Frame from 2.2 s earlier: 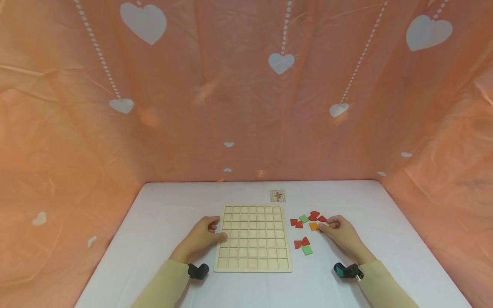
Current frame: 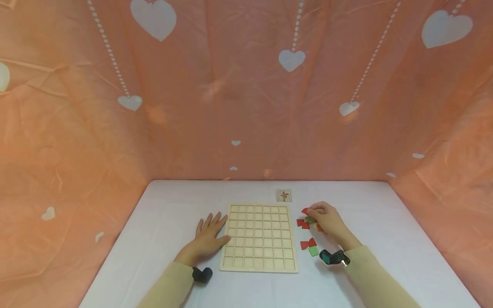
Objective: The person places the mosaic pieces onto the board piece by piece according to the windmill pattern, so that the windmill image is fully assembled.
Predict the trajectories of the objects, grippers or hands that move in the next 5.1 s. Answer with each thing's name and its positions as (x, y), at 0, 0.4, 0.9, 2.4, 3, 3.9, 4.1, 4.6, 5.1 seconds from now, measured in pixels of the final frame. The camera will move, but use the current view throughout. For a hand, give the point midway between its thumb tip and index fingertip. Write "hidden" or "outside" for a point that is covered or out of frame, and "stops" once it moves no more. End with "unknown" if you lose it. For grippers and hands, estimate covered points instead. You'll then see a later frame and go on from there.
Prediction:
red quarter-circle mosaic piece: (305, 210) (286, 214) (272, 217) (260, 215) stops
right hand: (305, 211) (286, 212) (271, 215) (258, 213) (255, 215) (255, 216) (256, 216) (274, 212) (308, 211)

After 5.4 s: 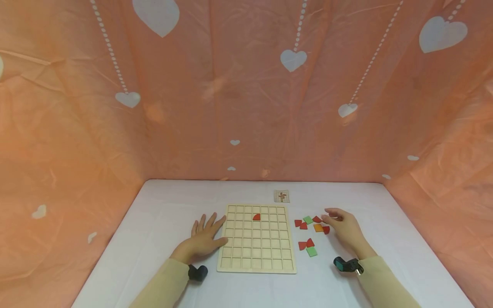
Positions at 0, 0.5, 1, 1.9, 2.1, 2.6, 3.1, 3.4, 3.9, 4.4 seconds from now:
right hand: (320, 213) (325, 216) (323, 222) (323, 230) (322, 231) (323, 231) (323, 230) (324, 228) (320, 225) (315, 224)

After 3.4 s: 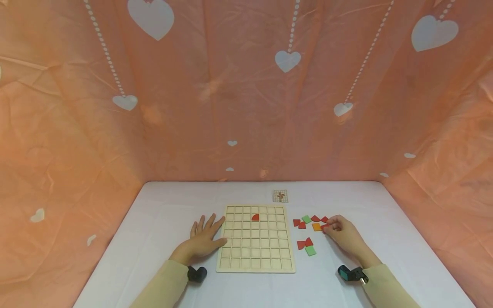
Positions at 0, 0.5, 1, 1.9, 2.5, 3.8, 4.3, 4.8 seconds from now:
red quarter-circle mosaic piece: (325, 227) (322, 223) (317, 223) (303, 222) (259, 220) (257, 222) stops
right hand: (322, 227) (318, 224) (313, 223) (297, 221) (255, 219) (253, 222) (253, 223) (251, 217)

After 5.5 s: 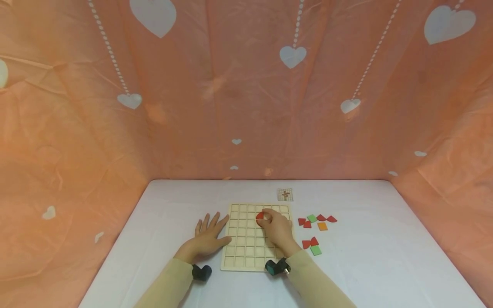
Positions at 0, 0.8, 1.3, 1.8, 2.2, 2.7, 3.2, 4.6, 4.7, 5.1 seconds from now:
red quarter-circle mosaic piece: (331, 219) (331, 219) (331, 219) (332, 218) (333, 218) (333, 219) (335, 220) (271, 223) stops
right hand: (257, 214) (320, 210) (325, 214) (325, 218) (326, 219) (327, 219) (331, 221) (268, 221) (267, 221) (264, 222)

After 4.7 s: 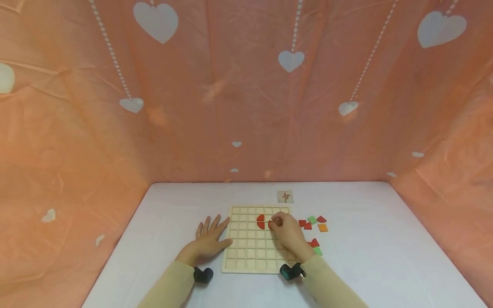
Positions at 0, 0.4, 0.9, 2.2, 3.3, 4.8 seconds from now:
right hand: (268, 223) (265, 224) (264, 224) (261, 224) (312, 218) (319, 221)

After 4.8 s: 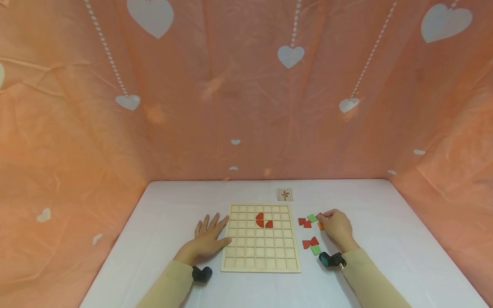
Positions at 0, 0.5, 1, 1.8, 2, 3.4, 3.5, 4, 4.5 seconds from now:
red quarter-circle mosaic piece: (321, 216) (321, 214) (319, 214) (277, 222) stops
right hand: (319, 219) (319, 217) (315, 214) (274, 222) (272, 223) (272, 226) (273, 226) (293, 218) (310, 229)

